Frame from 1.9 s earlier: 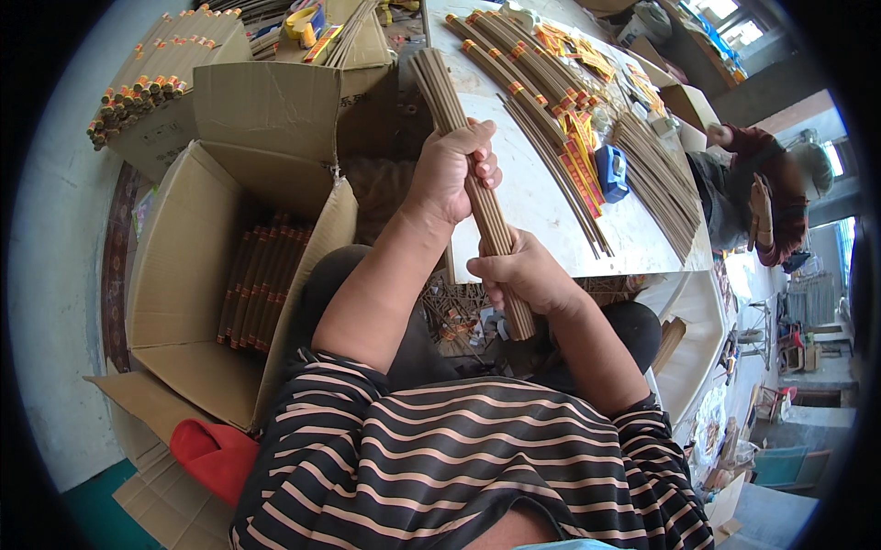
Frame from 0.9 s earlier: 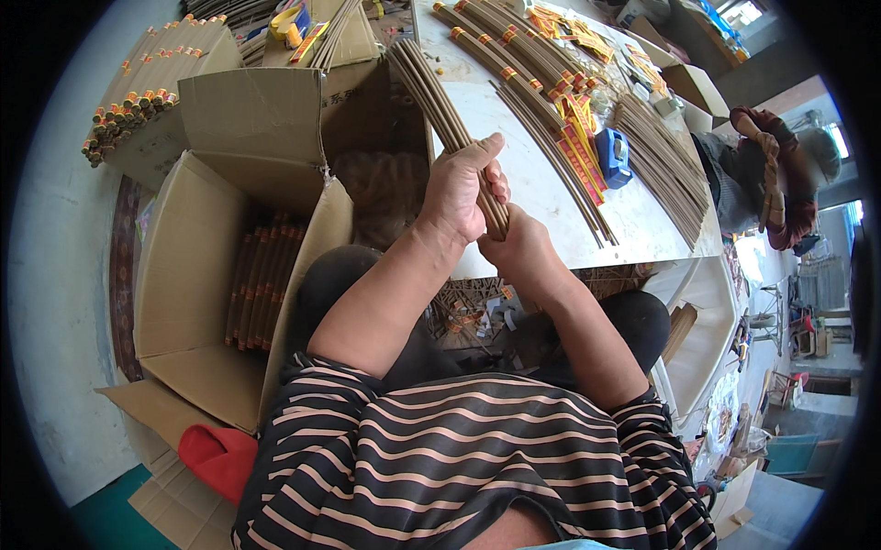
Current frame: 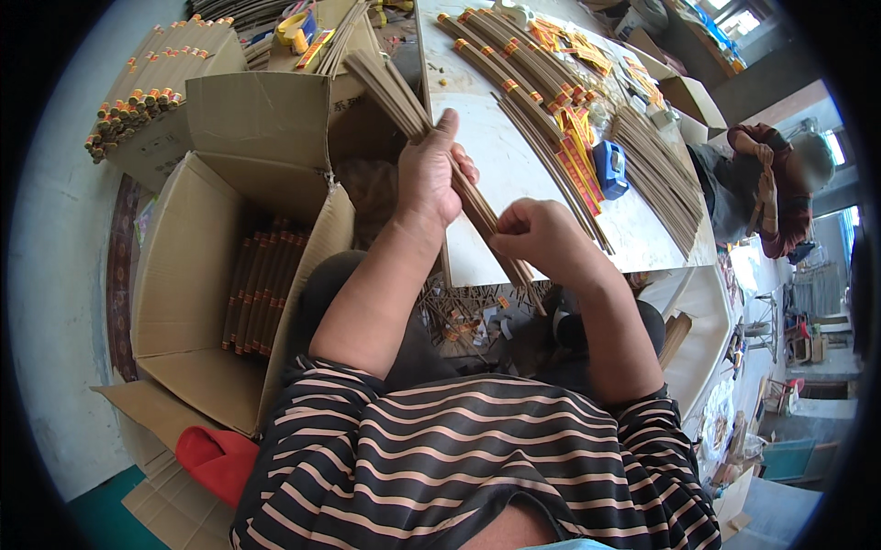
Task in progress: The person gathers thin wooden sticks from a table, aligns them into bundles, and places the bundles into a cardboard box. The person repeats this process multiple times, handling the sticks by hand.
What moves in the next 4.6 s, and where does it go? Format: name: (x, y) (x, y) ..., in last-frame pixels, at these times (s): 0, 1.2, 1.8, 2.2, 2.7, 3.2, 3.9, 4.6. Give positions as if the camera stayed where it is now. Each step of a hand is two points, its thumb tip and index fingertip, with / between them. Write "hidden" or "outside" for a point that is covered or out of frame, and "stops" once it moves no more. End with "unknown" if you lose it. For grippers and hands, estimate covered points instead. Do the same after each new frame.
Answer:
bundle of thin wooden sticks: (452, 170) (440, 170) (442, 152) (447, 154) (445, 154) (406, 151) (433, 158) (433, 163)
pair of thin wooden sticks: hidden hidden hidden hidden hidden (507, 232) (553, 174) (553, 174)
left hand: (446, 109)/(444, 144) (436, 103)/(429, 131) (464, 119)/(460, 153) (471, 121)/(467, 149) (467, 121)/(464, 143) (388, 90)/(390, 124) (445, 112)/(434, 139) (420, 94)/(419, 125)
right hand: (497, 246)/(505, 236) (463, 248)/(477, 247) (473, 221)/(494, 209) (476, 221)/(492, 215) (477, 218)/(486, 215) (548, 282)/(553, 276) (512, 193)/(509, 191) (480, 238)/(499, 238)

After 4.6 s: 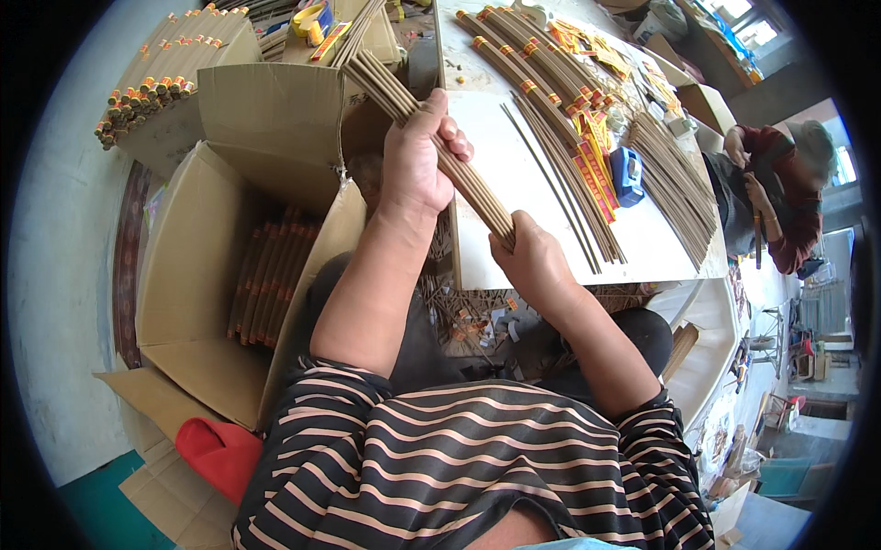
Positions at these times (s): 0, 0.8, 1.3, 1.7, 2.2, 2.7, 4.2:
bundle of thin wooden sticks: (449, 162) (456, 160) (449, 158) (454, 161) (453, 167) (466, 167) (469, 166)
single thin wooden stick: (555, 184) (555, 184) (551, 189) (562, 157) (560, 114) (496, 123) hidden
left hand: (438, 91)/(437, 123) (452, 103)/(450, 143) (427, 95)/(443, 131) (422, 98)/(447, 132) (417, 101)/(446, 135) (448, 106)/(465, 141) (471, 111)/(468, 139)
right hand: (493, 241)/(513, 242) (486, 246)/(502, 248) (565, 217)/(574, 221) (571, 200)/(576, 208) (576, 205)/(581, 202) (542, 222)/(544, 204) (467, 243)/(485, 234)

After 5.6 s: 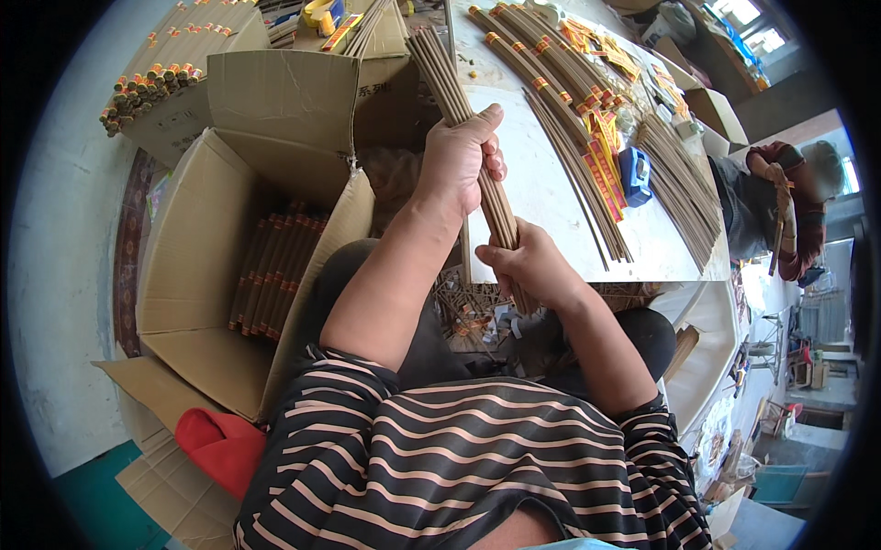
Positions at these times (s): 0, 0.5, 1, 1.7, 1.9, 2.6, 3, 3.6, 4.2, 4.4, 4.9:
bundle of thin wooden sticks: (482, 168) (547, 110) (594, 145) (499, 146) (501, 157) (502, 162) (507, 152) (461, 131) (484, 140) (486, 149) (494, 156)
single thin wooden stick: hidden hidden hidden hidden hidden (583, 180) (583, 180) (583, 180) (587, 171) (581, 134) (524, 112)
left hand: (499, 106)/(486, 132) (618, 124)/(587, 125) (625, 170)/(605, 151) (511, 74)/(499, 100) (513, 77)/(498, 102) (522, 118)/(514, 140) (526, 106)/(515, 137) (443, 67)/(441, 102) (471, 80)/(475, 111) (475, 86)/(476, 116) (480, 95)/(489, 123)
right hand: (477, 255)/(490, 249) (499, 219)/(504, 200) (520, 180)/(536, 150) (495, 222)/(508, 228) (496, 239)/(504, 244) (503, 231)/(516, 233) (503, 231)/(519, 235) (575, 221)/(583, 225) (594, 210)/(600, 215) (591, 202)/(594, 195) (537, 191)/(536, 167)

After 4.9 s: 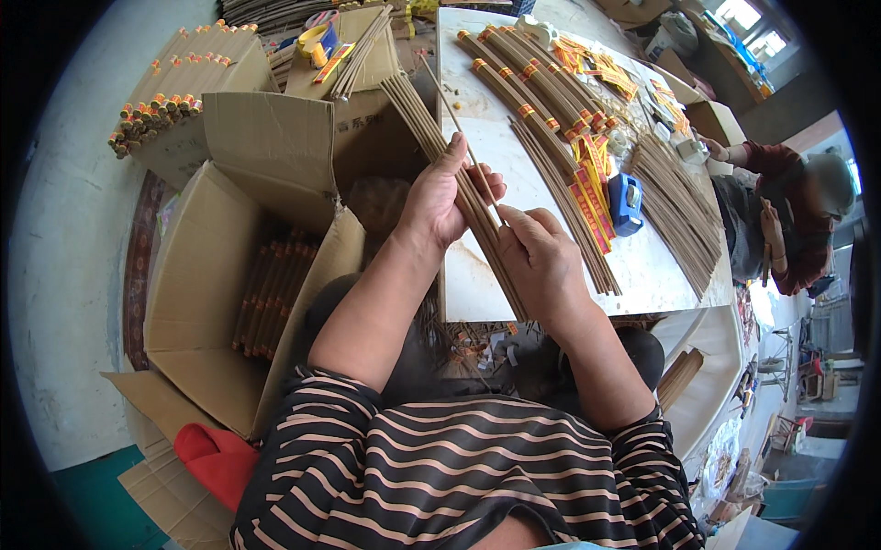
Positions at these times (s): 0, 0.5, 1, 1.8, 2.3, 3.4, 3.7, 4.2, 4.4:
bundle of thin wooden sticks: (468, 195) (464, 192) (533, 171) (485, 206) (477, 205) (473, 222) (485, 217) (479, 220) (473, 205)
left hand: (451, 134)/(463, 161) (471, 141)/(468, 160) (557, 190)/(540, 186) (502, 139)/(488, 162) (489, 138)/(473, 160) (452, 114)/(442, 149) (493, 148)/(472, 168) (483, 144)/(464, 167) (488, 152)/(471, 168)
right hand: (505, 234)/(504, 208) (497, 248)/(490, 221) (555, 265)/(559, 245) (480, 291)/(495, 296) (483, 284)/(499, 282) (475, 299)/(490, 297) (479, 292)/(494, 293) (473, 296)/(491, 298) (476, 283)/(496, 282)

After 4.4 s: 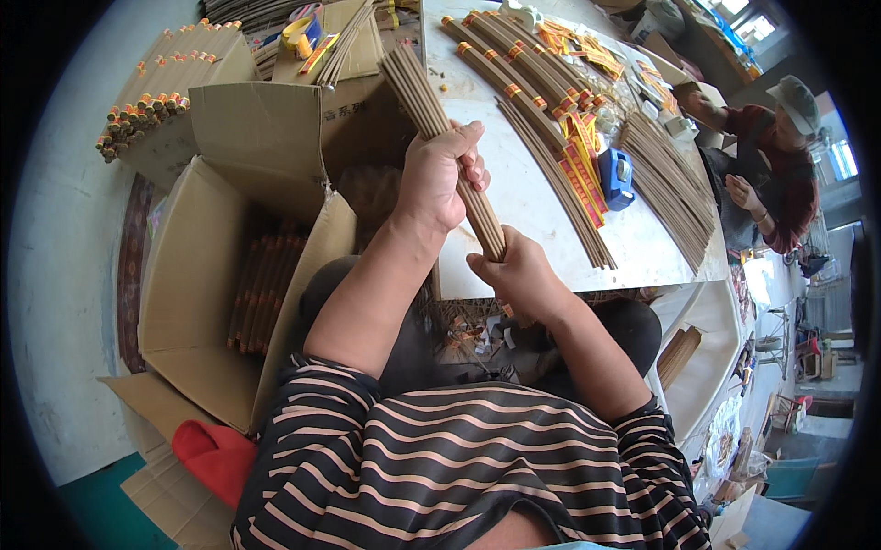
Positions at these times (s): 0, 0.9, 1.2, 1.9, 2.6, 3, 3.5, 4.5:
bundle of thin wooden sticks: (464, 179) (462, 173) (455, 172) (440, 161) (393, 151) (413, 153) (388, 156) (400, 188)
single thin wooden stick: hidden hidden hidden hidden (483, 202) (555, 178) (542, 178) (542, 178)
single thin wooden stick: hidden hidden hidden hidden (487, 209) (522, 237) hidden hidden
left hand: (477, 125)/(460, 141) (478, 123)/(466, 150) (456, 112)/(447, 152) (441, 103)/(436, 140) (343, 84)/(352, 109) (383, 85)/(382, 120) (356, 101)/(366, 118) (368, 96)/(368, 119)
right hand: (470, 259)/(490, 257) (480, 246)/(499, 247) (476, 253)/(497, 255) (496, 237)/(506, 229) (587, 298)/(591, 289) (590, 228)/(594, 225) (526, 333)/(531, 332) (498, 343)/(502, 342)

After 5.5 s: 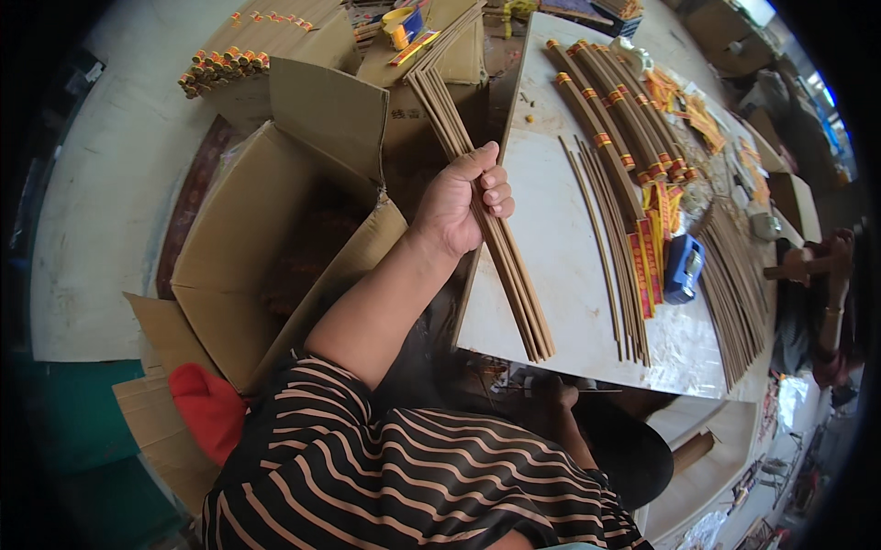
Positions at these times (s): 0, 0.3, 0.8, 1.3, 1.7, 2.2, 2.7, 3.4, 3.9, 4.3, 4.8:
bundle of thin wooden sticks: (489, 217) (489, 232) (498, 260) (493, 249) (487, 253) (509, 153) (528, 216) (493, 234) (497, 234) (489, 230) (490, 220)
single thin wooden stick: (567, 389) (592, 399) (601, 355) (511, 220) hidden hidden hidden hidden hidden hidden hidden
left hand: (489, 140)/(477, 171) (491, 151)/(482, 184) (523, 186)/(517, 221) (496, 172)/(521, 196) (501, 170)/(524, 189) (563, 175)/(537, 185) (569, 182)/(541, 206) (495, 119)/(483, 154) (509, 160)/(499, 196) (486, 154)/(491, 193) (452, 143)/(502, 168)
right hand: (543, 383)/(548, 386) (599, 395)/(602, 398) (614, 302)/(626, 267) (508, 223)/(517, 211) (488, 237)/(495, 221) (576, 275)/(577, 260) (501, 309)/(521, 278) (486, 326)/(502, 325) (491, 310)/(517, 299) (486, 317)/(506, 329) (487, 317)/(505, 326)

